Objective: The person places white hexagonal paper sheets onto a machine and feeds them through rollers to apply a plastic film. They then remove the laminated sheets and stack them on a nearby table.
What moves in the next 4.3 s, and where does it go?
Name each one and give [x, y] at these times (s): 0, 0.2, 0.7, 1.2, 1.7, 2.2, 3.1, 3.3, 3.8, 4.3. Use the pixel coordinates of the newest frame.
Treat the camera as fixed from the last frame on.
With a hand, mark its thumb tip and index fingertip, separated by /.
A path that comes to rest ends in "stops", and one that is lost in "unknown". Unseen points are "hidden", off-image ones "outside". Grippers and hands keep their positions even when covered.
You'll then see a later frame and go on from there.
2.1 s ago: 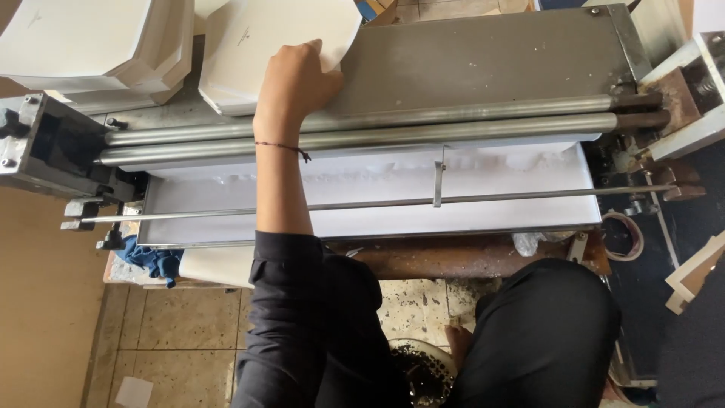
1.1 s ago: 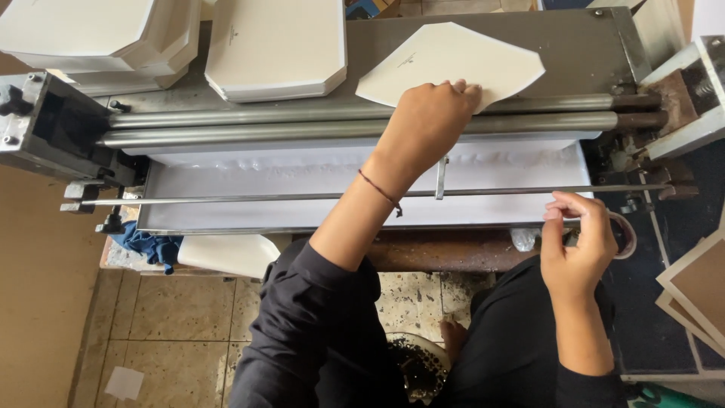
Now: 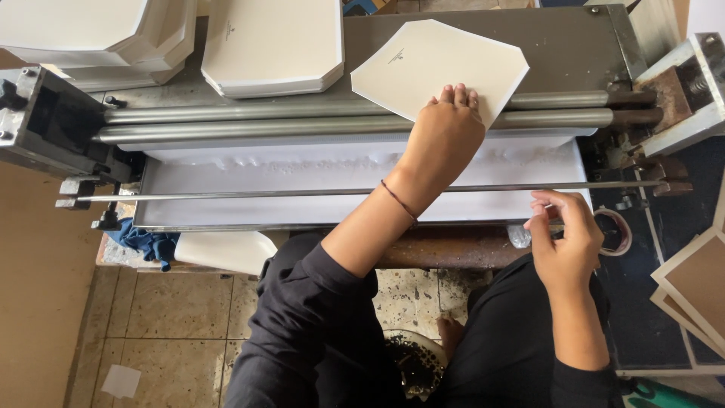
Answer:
cream cut-corner paper sheet: [439, 76] [437, 77] [431, 78] [423, 83] [420, 80] [420, 81] [466, 55] [430, 36] [436, 48] [456, 104]
left hand: [459, 125]/[470, 91] [458, 125]/[469, 93] [464, 134]/[468, 99] [460, 135]/[462, 99] [457, 134]/[459, 99] [457, 137]/[460, 101] [466, 100]/[482, 82] [461, 79]/[441, 71] [468, 84]/[429, 92] [440, 58]/[412, 47]
right hand: [544, 203]/[537, 194] [543, 203]/[535, 194] [542, 204]/[531, 195] [542, 203]/[532, 199] [542, 204]/[528, 204] [542, 202]/[528, 202] [543, 206]/[526, 207] [542, 205]/[526, 206] [541, 203]/[526, 204] [474, 206]/[496, 175]

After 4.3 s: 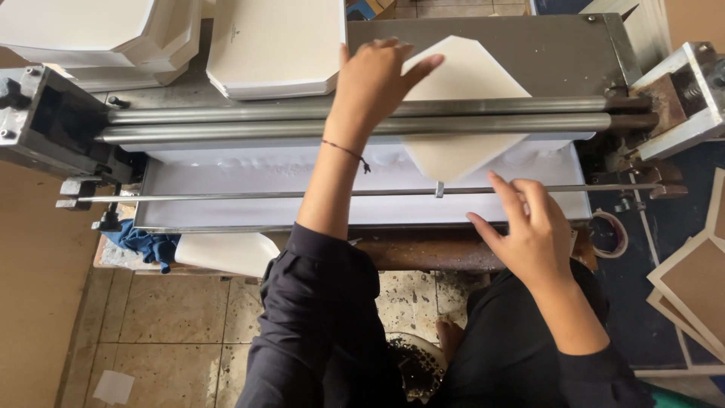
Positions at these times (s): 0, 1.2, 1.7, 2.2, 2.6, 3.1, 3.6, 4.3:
cream cut-corner paper sheet: [455, 108] hidden [717, 18] [717, 18] [717, 18] [717, 18] [717, 18] hidden
cream cut-corner paper sheet: [276, 34] [279, 30] [275, 34] [315, 16] [434, 72] [453, 78] [461, 79] [437, 41]
left hand: [441, 63]/[412, 52] [341, 73]/[321, 64] [314, 65]/[310, 55] [351, 20]/outside [447, 110]/[477, 95] [461, 140]/[495, 115] [476, 153]/[502, 121] [467, 84]/[447, 60]

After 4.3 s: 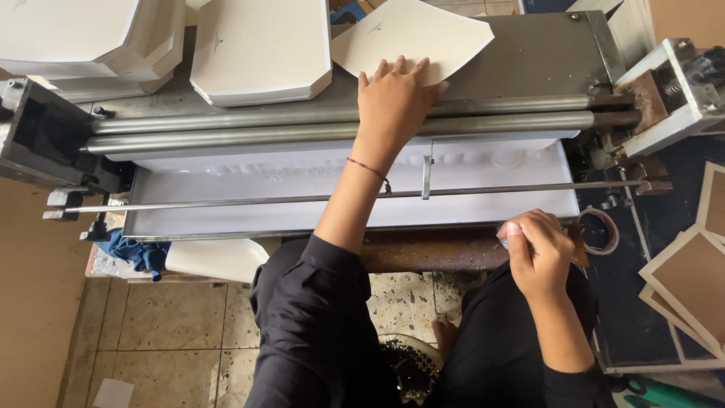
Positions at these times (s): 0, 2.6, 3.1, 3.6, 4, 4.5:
cream cut-corner paper sheet: [412, 45] [678, 20] stops
cream cut-corner paper sheet: [261, 40] [261, 36] [372, 35] [436, 87] stops
left hand: [445, 88]/[426, 64] [312, 58]/[298, 54] [383, 77]/[404, 37] [440, 163]/[475, 118] stops

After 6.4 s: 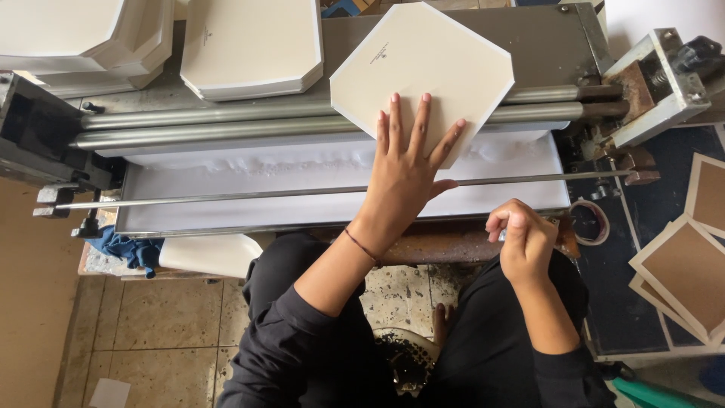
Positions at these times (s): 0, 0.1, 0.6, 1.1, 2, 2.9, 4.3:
cream cut-corner paper sheet: [421, 84] [420, 84] [412, 85] [408, 85] [442, 84] [397, 45] [445, 141]
left hand: [455, 186]/[466, 118] [459, 189]/[465, 117] [457, 185]/[457, 110] [456, 184]/[454, 108] [486, 196]/[484, 112] [464, 101]/[437, 71] [328, 50]/[285, 20]
right hand: [516, 212]/[489, 232] [516, 211]/[489, 231] [516, 209]/[489, 230] [517, 208]/[490, 230] [525, 203]/[495, 229] [531, 201]/[497, 222] [482, 183]/[467, 169]

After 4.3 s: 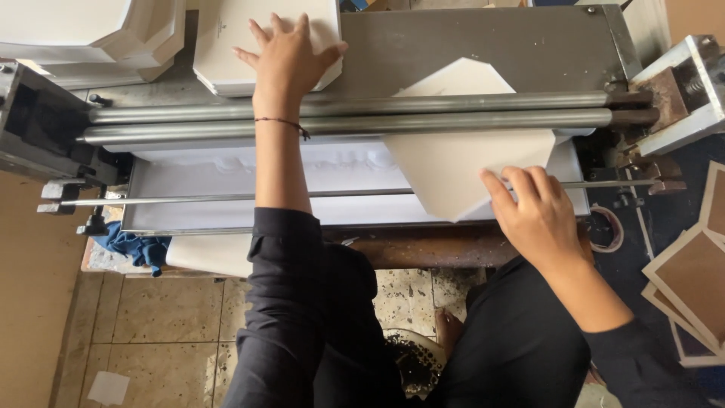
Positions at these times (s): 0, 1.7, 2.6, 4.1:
cream cut-corner paper sheet: [467, 145] [710, 16] [710, 16] hidden
cream cut-corner paper sheet: [267, 34] [322, 5] [458, 92] [641, 99]
cream cut-corner paper sheet: hidden [263, 34] [263, 34] [411, 47]
left hand: [345, 46]/[300, 12] [368, 6]/outside [448, 46]/[426, 25] [395, 93]/[454, 48]
right hand: [500, 189]/[487, 174] [722, 178]/[724, 165] [516, 199]/[532, 175] [630, 184]/[645, 190]

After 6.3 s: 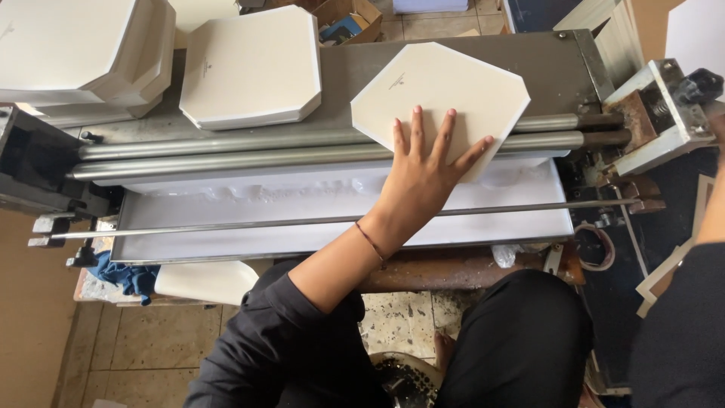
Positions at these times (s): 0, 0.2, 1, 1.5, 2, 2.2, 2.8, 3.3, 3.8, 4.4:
cream cut-corner paper sheet: [439, 109] [464, 114] [401, 78] [416, 134] [424, 210] [426, 236] [559, 138] [552, 130] [606, 138] [547, 140]
cream cut-corner paper sheet: [250, 63] [250, 63] [250, 63] [250, 63] [252, 70] [250, 71] [249, 72] [247, 74] [407, 124] [405, 118]
left hand: [451, 172]/[491, 138] [451, 173]/[508, 146] [424, 103]/[395, 119] [359, 72]/[341, 61] [332, 113]/[301, 71] [325, 103]/[297, 80] [286, 93]/[301, 86] [296, 70]/[294, 80] [425, 174]/[453, 135] [437, 176]/[454, 145]

